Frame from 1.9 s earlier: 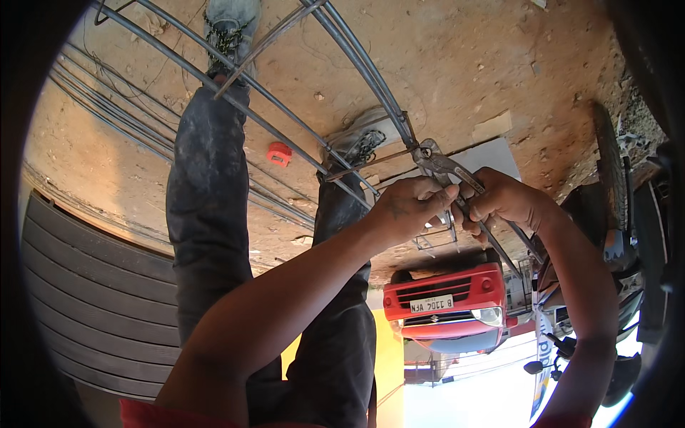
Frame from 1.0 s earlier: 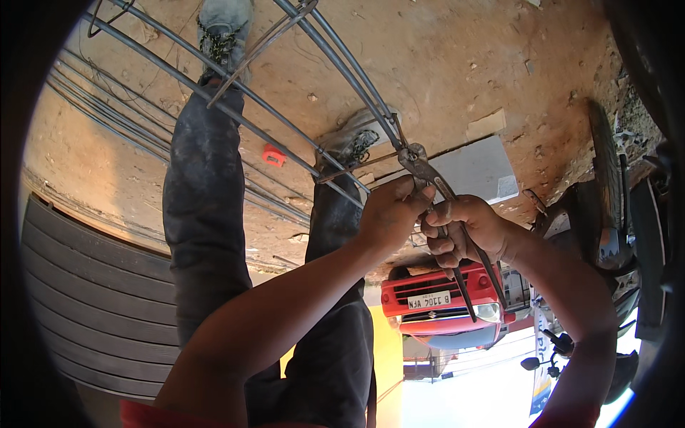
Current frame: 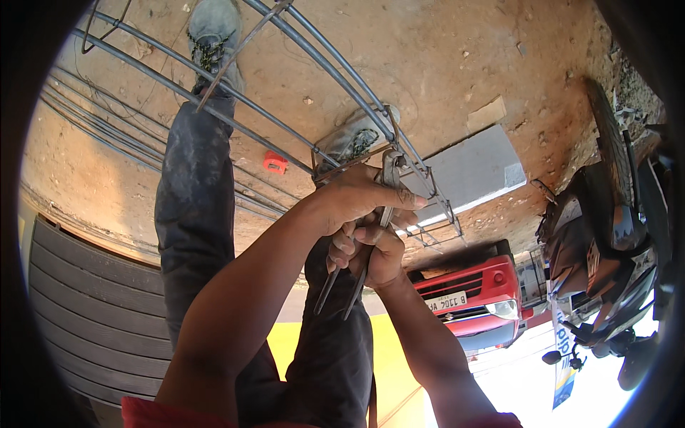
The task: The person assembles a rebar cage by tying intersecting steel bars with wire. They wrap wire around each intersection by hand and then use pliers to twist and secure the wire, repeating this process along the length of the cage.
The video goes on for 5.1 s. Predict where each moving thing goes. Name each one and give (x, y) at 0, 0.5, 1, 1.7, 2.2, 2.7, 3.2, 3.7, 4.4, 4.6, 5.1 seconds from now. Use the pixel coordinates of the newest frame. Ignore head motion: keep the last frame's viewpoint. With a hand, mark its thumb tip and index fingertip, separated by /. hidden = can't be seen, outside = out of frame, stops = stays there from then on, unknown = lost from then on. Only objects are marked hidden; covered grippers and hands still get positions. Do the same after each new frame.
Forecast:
long-handled steel pliers: (377, 219) (408, 222) (402, 226) (414, 224) (418, 216) (462, 157) (466, 124) (457, 192) (423, 211) (391, 219) (385, 219)
left hand: (417, 203)/(398, 205) (431, 191)/(419, 210) (438, 192)/(431, 210) (440, 195)/(423, 210) (441, 182)/(440, 205) (475, 205)/(468, 203) (480, 202)/(463, 192) (470, 174)/(458, 187) (444, 209)/(407, 219) (410, 227)/(375, 212) (400, 228)/(376, 203)
right hand: (359, 232)/(349, 226) (399, 298)/(413, 273) (418, 312)/(394, 317) (429, 320)/(393, 297) (434, 305)/(421, 262) (527, 171)/(514, 145) (526, 106)/(507, 91) (495, 234)/(488, 225) (423, 306)/(405, 282) (358, 306)/(342, 284) (354, 280)/(346, 276)

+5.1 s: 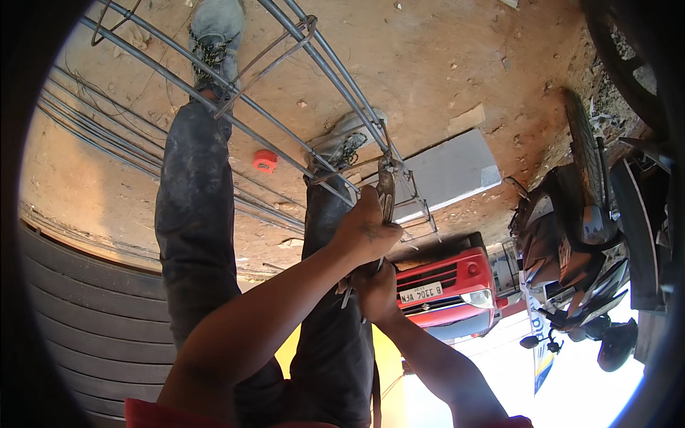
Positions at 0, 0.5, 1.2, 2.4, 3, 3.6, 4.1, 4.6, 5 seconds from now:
long-handled steel pliers: (380, 219) (367, 221) (370, 215) (394, 211) (403, 213) (409, 210) (411, 207) (409, 203) (410, 216)
left hand: (393, 227)/(371, 204) (382, 234)/(361, 213) (383, 233)/(358, 204) (413, 200)/(399, 197) (409, 204)/(400, 202) (414, 205)/(411, 205) (411, 200)/(409, 205) (415, 194)/(406, 194) (431, 189)/(425, 198)
right hand: (354, 274)/(347, 271) (329, 291)/(316, 278) (334, 255)/(332, 249) (392, 266)/(393, 256) (404, 272)/(408, 242) (419, 260)/(418, 247) (427, 247)/(424, 230) (415, 239)/(412, 233) (416, 266)/(392, 262)

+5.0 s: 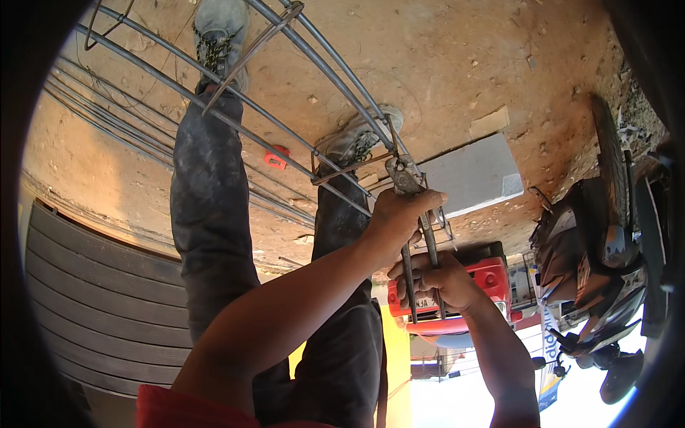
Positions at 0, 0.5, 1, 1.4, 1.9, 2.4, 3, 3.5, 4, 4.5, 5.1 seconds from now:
long-handled steel pliers: (415, 225) (425, 224) (461, 193) (448, 219) (457, 204) (469, 221) (444, 231) (429, 260) (396, 241) (401, 208) (399, 206)
left hand: (440, 197)/(434, 206) (448, 179)/(439, 199) (461, 155)/(464, 170) (456, 173)/(439, 201) (460, 165)/(454, 183) (466, 165)/(461, 188) (461, 195)/(455, 215) (432, 267)/(396, 233) (389, 286)/(362, 244) (219, 236)/(187, 231) (142, 96)/(143, 101)
right hand: (416, 280)/(392, 273) (435, 268)/(417, 259) (503, 230)/(502, 216) (481, 274)/(474, 275) (477, 246)/(490, 236) (487, 294)/(482, 285) (449, 302)/(453, 278) (380, 334)/(371, 321) (305, 300)/(308, 274) (343, 224)/(351, 220) (264, 262)/(265, 256)

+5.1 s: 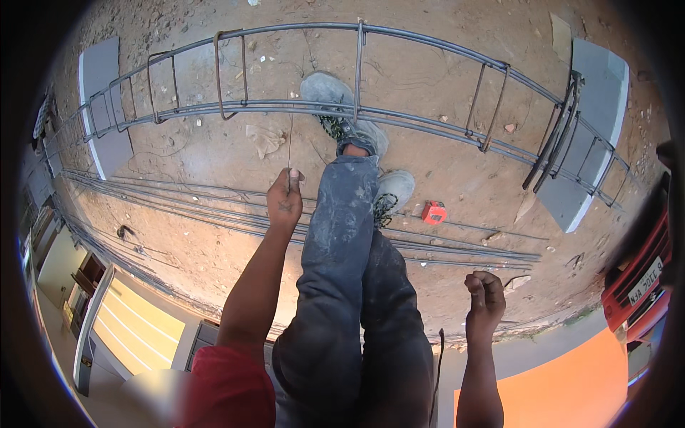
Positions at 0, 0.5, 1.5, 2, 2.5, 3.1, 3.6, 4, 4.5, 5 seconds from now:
thin tie wire: (291, 139) (424, 363) (408, 368) (351, 402) (358, 341) (386, 175) (368, 176) (401, 130) (392, 97) (375, 109)
left hand: (295, 170)/(298, 179) (337, 337)/(333, 329) (396, 397)/(381, 344) (308, 395)/(318, 370) (259, 253)/(259, 249) (377, 202)/(376, 187) (357, 177)/(347, 163) (350, 112)/(344, 91) (380, 108)/(385, 79) (381, 94)/(372, 78)
right hand: (474, 281)/(474, 275) (552, 350)/(530, 342) (484, 371)/(477, 370) (428, 411)/(420, 411) (452, 386)/(446, 387) (378, 180)/(384, 158) (369, 190)/(365, 184) (400, 143)/(397, 135) (394, 113)/(383, 106) (374, 114)/(372, 109)

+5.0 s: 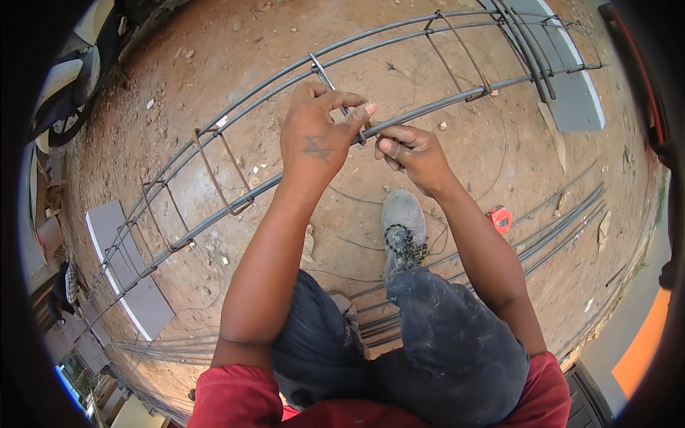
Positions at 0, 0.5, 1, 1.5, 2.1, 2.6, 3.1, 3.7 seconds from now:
thin tie wire: (375, 133) (372, 138) (370, 138) (362, 150) (366, 144) (379, 136) (383, 135) (380, 144)
left hand: (368, 110)/(352, 105) (357, 113)/(342, 127) (348, 146)/(343, 150) (356, 184)/(332, 171) (356, 158)/(347, 169) (360, 132)/(360, 138) (370, 126)/(365, 127) (356, 127)/(350, 128)
right hand: (377, 140)/(373, 140) (374, 142)/(372, 134) (383, 142)/(380, 134) (382, 134)/(379, 125) (385, 137)/(381, 129) (389, 142)/(384, 124) (391, 145)/(385, 126) (392, 164)/(381, 143)

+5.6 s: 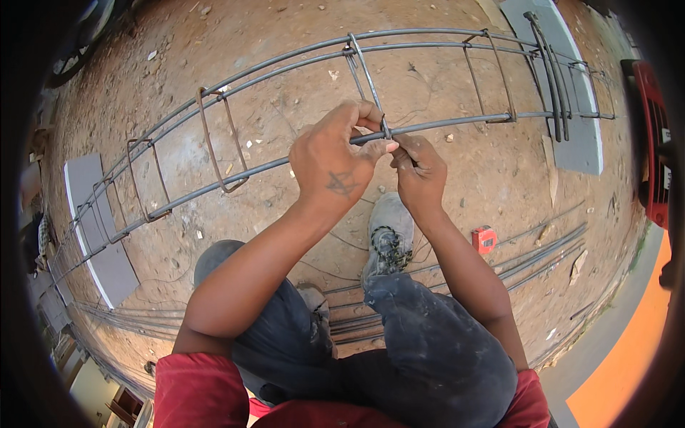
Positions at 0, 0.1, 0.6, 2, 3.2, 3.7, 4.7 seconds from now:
thin tie wire: (394, 141) (393, 150) (401, 173) (406, 196) (444, 202) (440, 206) (449, 195)
left hand: (398, 149)/(372, 122) (397, 147)/(375, 124) (383, 148)/(381, 143) (384, 149)/(375, 134) (398, 142)/(369, 108) (397, 139)/(370, 118) (401, 138)/(361, 122)
right hand: (394, 147)/(392, 136) (393, 161)/(391, 147) (403, 194)/(401, 171) (394, 145)/(392, 152) (377, 148)/(363, 155) (465, 218)/(470, 222) (547, 102)/(562, 97)

